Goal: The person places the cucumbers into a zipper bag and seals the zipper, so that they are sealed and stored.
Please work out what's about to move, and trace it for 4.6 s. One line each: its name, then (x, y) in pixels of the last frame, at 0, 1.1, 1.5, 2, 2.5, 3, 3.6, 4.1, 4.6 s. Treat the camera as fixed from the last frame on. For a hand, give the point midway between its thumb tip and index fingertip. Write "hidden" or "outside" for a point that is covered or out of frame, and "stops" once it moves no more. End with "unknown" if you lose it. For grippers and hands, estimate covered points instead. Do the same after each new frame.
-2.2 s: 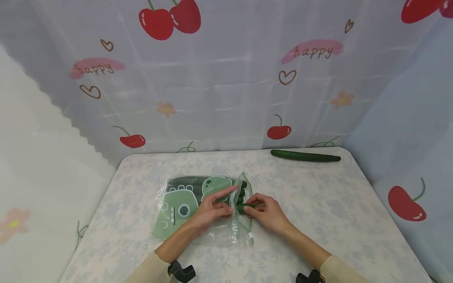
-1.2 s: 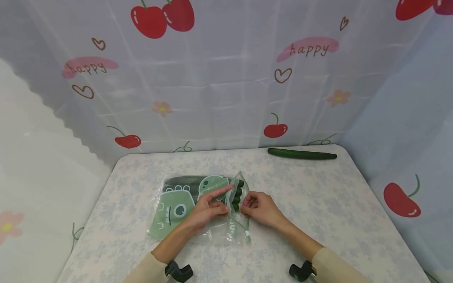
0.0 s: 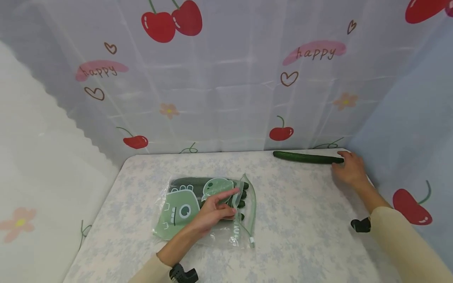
long dark green cucumber: (308, 158) (310, 169) (313, 181) (299, 205) (284, 202) (272, 204) (245, 211) (228, 217) (222, 222)
right hand: (337, 157) (339, 181) (347, 194) (341, 206) (322, 199) (308, 199) (276, 211) (255, 213) (255, 211)

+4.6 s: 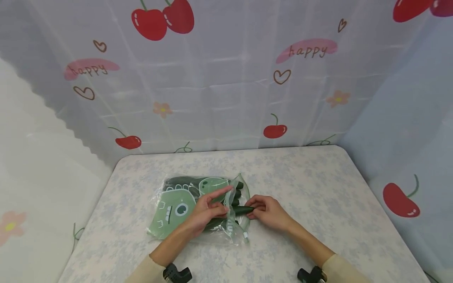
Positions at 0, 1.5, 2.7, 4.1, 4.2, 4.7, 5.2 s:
left hand: (232, 198) (231, 199) (250, 203) (232, 240) (232, 237) (240, 238) (242, 247)
right hand: (250, 208) (243, 210) (266, 209) (244, 245) (244, 241) (246, 235) (250, 223)

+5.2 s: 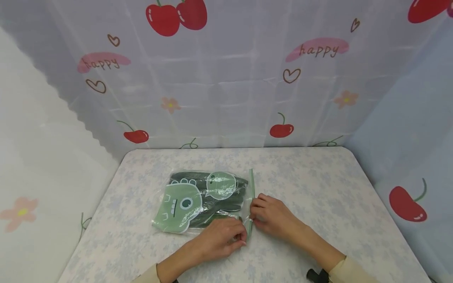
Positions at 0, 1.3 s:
right hand: (255, 220) (255, 199)

